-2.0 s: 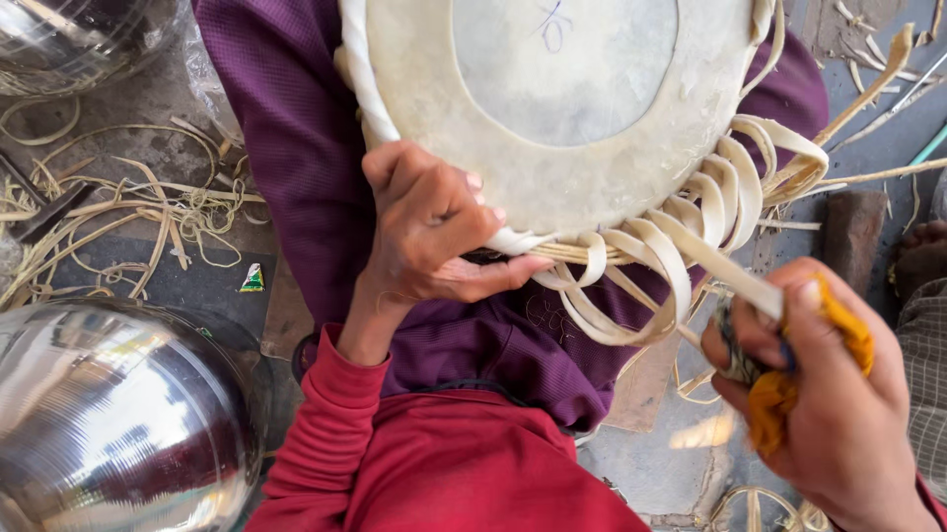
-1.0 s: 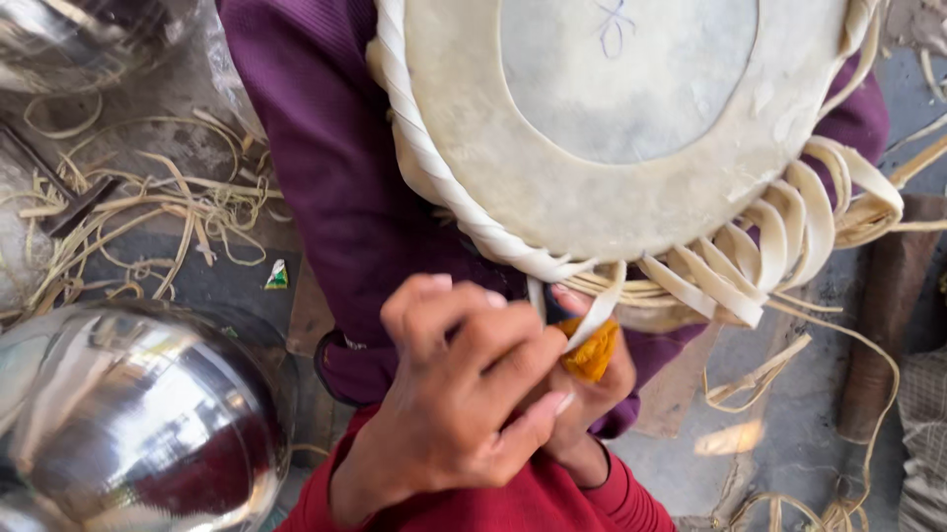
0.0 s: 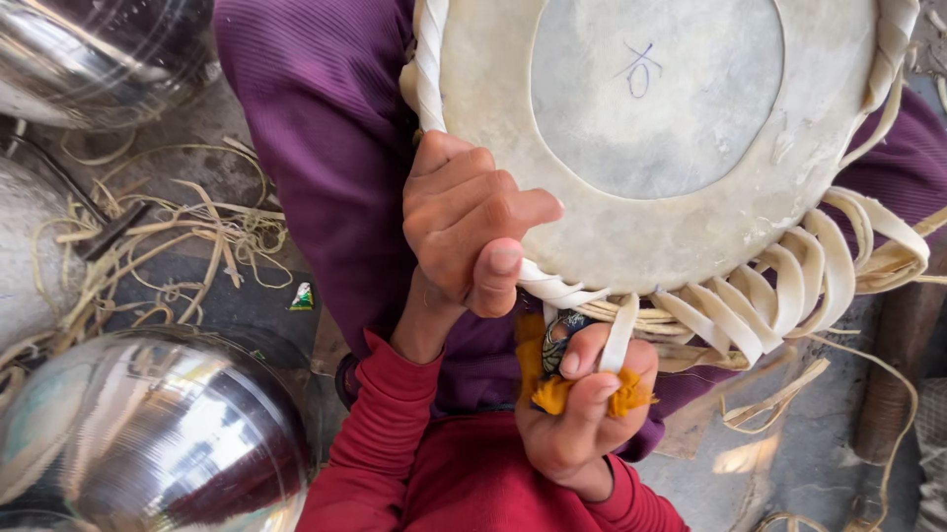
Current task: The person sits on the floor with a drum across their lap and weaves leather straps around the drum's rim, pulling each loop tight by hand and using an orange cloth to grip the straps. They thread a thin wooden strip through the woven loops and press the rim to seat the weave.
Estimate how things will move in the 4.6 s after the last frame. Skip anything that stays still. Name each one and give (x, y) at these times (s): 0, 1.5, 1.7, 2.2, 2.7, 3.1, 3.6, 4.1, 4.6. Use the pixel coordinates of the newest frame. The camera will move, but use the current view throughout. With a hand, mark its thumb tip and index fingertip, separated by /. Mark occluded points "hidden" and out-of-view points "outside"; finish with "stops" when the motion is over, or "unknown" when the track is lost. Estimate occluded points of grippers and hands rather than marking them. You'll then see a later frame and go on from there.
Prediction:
drum with cream hide head: (651, 103) (626, 158) (617, 157) (613, 161) (622, 147) (632, 136) (668, 153) stops
orange cloth: (577, 384) (643, 432) (742, 421) (711, 398) (630, 378) (538, 432) (607, 488) (658, 424) (723, 461)
cream leather straps: (740, 303) (687, 331) (705, 349) (712, 344) (692, 348) (681, 349) (681, 359) (691, 332) (693, 333)
left hand: (511, 243)/(551, 210) (575, 314)/(566, 312) (583, 316)/(570, 320) (595, 335)/(601, 334) (555, 295)/(565, 305) (616, 331)/(578, 292) (574, 320)/(557, 290) (543, 293)/(558, 287) (558, 303)/(576, 304)
right hand: (617, 375)/(591, 367) (684, 386)/(686, 381) (726, 379)/(746, 363) (707, 355)/(754, 334) (667, 349)/(671, 354) (613, 360)/(601, 351) (679, 372)/(645, 384) (699, 401)/(690, 386) (749, 380)/(726, 378)

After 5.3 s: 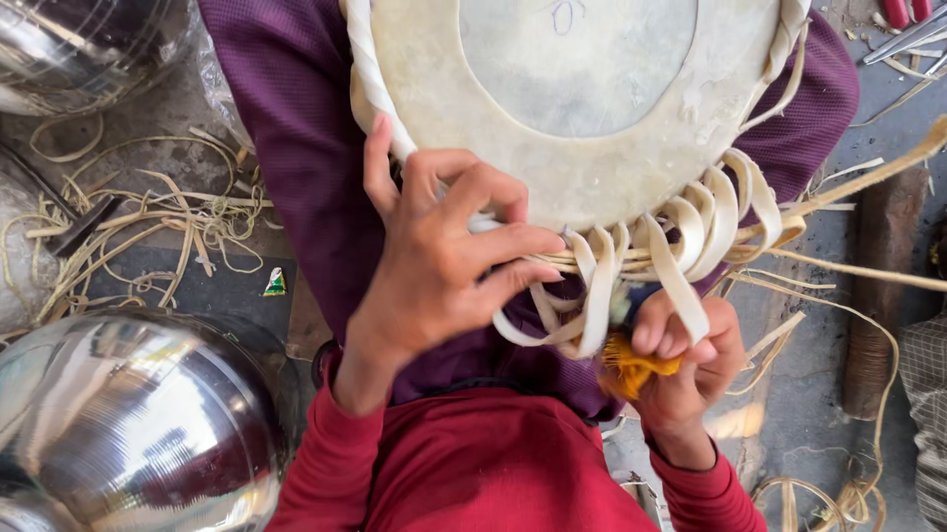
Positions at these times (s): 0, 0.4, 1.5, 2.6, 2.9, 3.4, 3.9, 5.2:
drum with cream hide head: (574, 77) (574, 83) (574, 96) (553, 73) (553, 73) (545, 38) (657, 109) (525, 27)
orange cloth: (633, 366) (639, 349) (710, 337) (500, 321) (451, 302) (437, 300) (624, 381) (417, 330)
cream leather straps: (651, 266) (658, 257) (666, 256) (629, 269) (636, 266) (632, 263) (709, 297) (591, 256)
left hand: (543, 255)/(551, 244) (553, 271)/(546, 248) (575, 318)/(554, 293) (536, 404)/(515, 368) (514, 374)/(510, 336) (418, 199)/(407, 131) (538, 235)/(534, 241) (345, 177)/(325, 53)
right hand: (705, 356)/(669, 342) (692, 319)/(659, 319) (782, 296)/(742, 309) (525, 351)/(516, 315) (515, 331)/(491, 296) (438, 306)/(438, 281) (661, 361)/(615, 334) (440, 319)/(421, 297)

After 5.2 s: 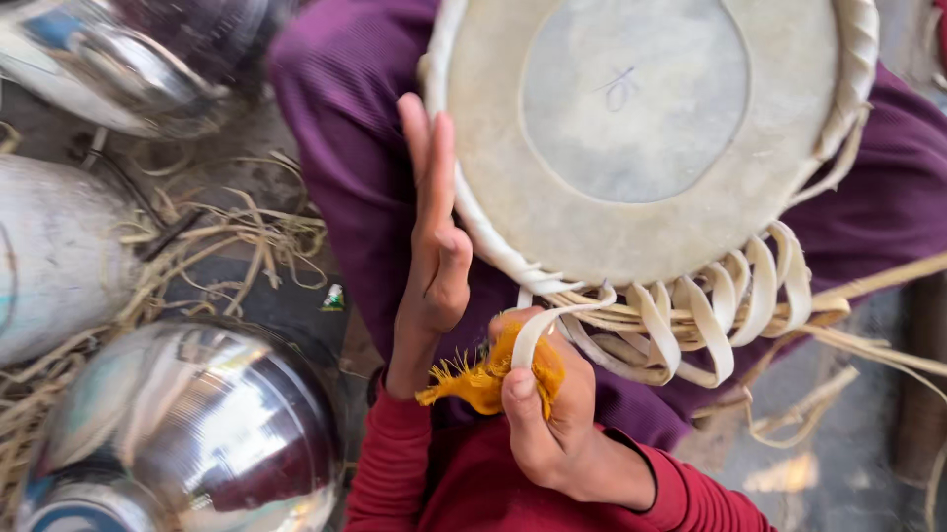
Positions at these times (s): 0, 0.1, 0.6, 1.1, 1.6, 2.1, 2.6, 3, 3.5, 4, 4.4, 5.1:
drum with cream hide head: (639, 111) (652, 79) (635, 146) (630, 163) (630, 163) (628, 162) (640, 138) (647, 180) (639, 158) (654, 139) stops
orange cloth: (496, 372) (482, 336) (706, 441) (646, 397) (606, 390) (647, 358) (582, 433) outside (665, 391) (821, 529) (701, 392) (702, 390)
cream leather straps: (673, 318) (685, 296) (651, 333) (652, 334) (636, 325) (619, 318) (635, 322) (682, 359) (657, 322) (688, 320) (679, 320) (693, 328)
left hand: (460, 235)/(440, 114) (445, 218)/(439, 101) (567, 327)/(574, 314) (518, 346)/(537, 327) (532, 391)/(555, 336) (503, 288)/(544, 288) (570, 294)/(581, 249) (580, 300)/(588, 279) (582, 304)/(587, 252) (564, 255)/(584, 264) (529, 261)/(542, 268) (587, 285)/(560, 255)
right hand: (522, 365)/(497, 339) (506, 341)/(483, 315) (701, 374)/(704, 361) (631, 364)/(690, 348) (600, 368)/(658, 342) (606, 332)/(628, 324) (642, 340)/(614, 327) (735, 396)/(724, 429) (704, 382)/(682, 352) (800, 381)/(758, 407) (674, 356)/(715, 350) (711, 394)/(681, 340)

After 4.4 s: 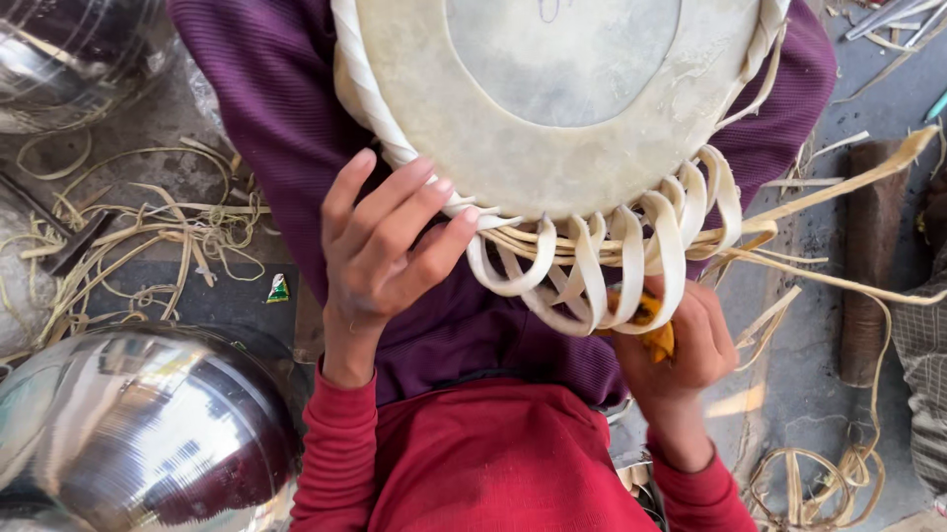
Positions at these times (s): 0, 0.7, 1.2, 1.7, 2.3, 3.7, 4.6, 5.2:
drum with cream hide head: (559, 71) (558, 68) (560, 69) (571, 110) (557, 67) (555, 111) (585, 69) (639, 109)
orange cloth: (648, 325) (639, 318) (644, 318) (759, 446) (802, 312) (556, 468) (544, 339) (669, 362)
cream leather straps: (621, 259) (625, 258) (636, 250) (671, 257) (679, 224) (628, 266) (650, 258) (726, 279)
left hand: (461, 214)/(471, 218) (523, 232)/(489, 203) (496, 216)/(506, 214) (537, 243)/(517, 223) (546, 230)/(516, 204) (489, 378)/(468, 339) (450, 223)/(442, 158) (522, 273)/(522, 236)
right hand: (621, 295)/(657, 282) (644, 319)/(618, 274) (663, 305)/(633, 279) (854, 329)/(795, 366) (870, 290)/(773, 347) (563, 455)/(547, 420) (497, 332)/(504, 326) (696, 334)/(636, 380)

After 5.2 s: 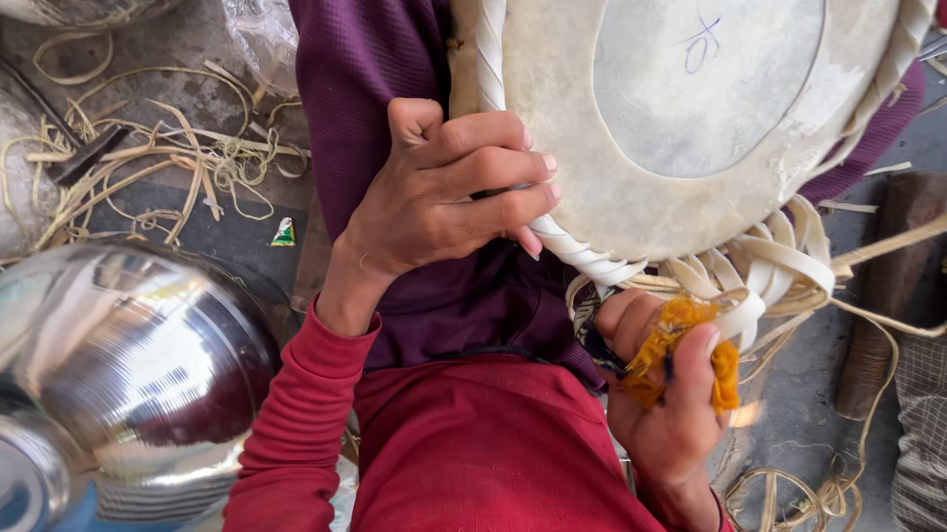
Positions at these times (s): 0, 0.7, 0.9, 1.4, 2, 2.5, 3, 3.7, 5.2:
drum with cream hide head: (688, 92) (710, 167) (681, 105) (673, 142) (673, 142) (673, 142) (638, 61) outside (582, 64)
orange cloth: (681, 352) (693, 414) (641, 381) (654, 384) (655, 402) (618, 425) (612, 380) (611, 367) hidden
cream leather straps: (755, 273) (735, 320) (727, 294) (708, 306) (685, 332) (656, 340) (689, 255) (690, 233) (649, 262)
left hand: (544, 240)/(552, 199) (591, 273)/(585, 242) (568, 254)/(564, 228) (650, 402)/(637, 344) (614, 380)/(604, 373) (575, 426)/(578, 404) (547, 247)/(555, 219) (507, 219)/(512, 210) (526, 221)/(520, 181)
right hand: (714, 325)/(641, 367) (735, 391)/(667, 410) (664, 405)/(611, 359) (666, 383)/(615, 396) (654, 365)/(604, 381) (617, 389)/(577, 410) (639, 358)/(569, 404) (677, 376)/(561, 359) outside

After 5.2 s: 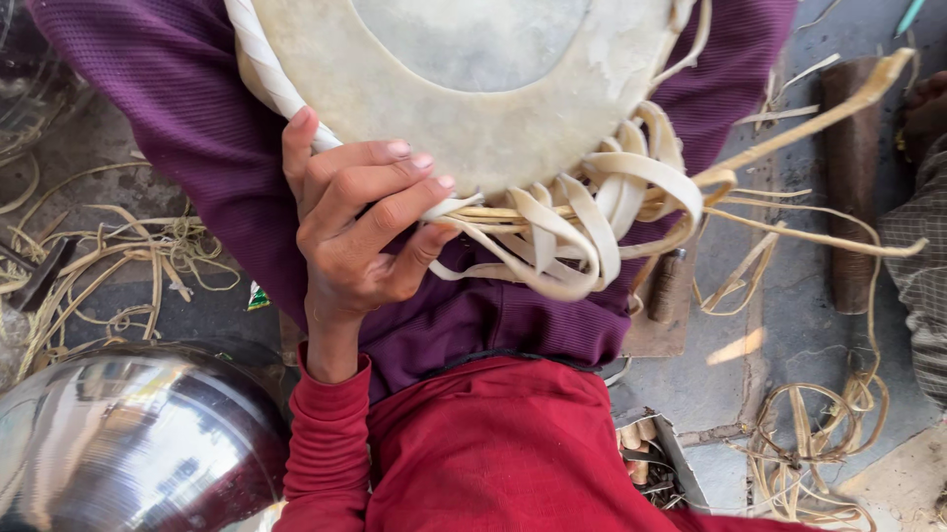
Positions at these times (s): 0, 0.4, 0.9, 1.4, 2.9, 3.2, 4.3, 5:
drum with cream hide head: (466, 62) (459, 37) (459, 59) (462, 52) (490, 54) (483, 35) (486, 52) (486, 69)
orange cloth: hidden (627, 302) (636, 333) (628, 289) (704, 275) (615, 295) (618, 282) (762, 274)
cream leather straps: (584, 229) (574, 221) (581, 232) (579, 231) (612, 197) (588, 200) (604, 204) (598, 216)
left hand: (460, 223)/(445, 186) (452, 215)/(438, 180) (459, 217)/(445, 181) (459, 219)/(449, 183) (474, 204)/(449, 169) (475, 204)/(446, 165) (475, 217)/(452, 172) (495, 224)/(466, 181)
right hand: outside (621, 275)/(608, 257) (587, 308)/(594, 295) (568, 264)/(602, 236) (701, 249)/(676, 242) (578, 255)/(597, 249) (566, 251)/(585, 225) (714, 253)/(677, 290)

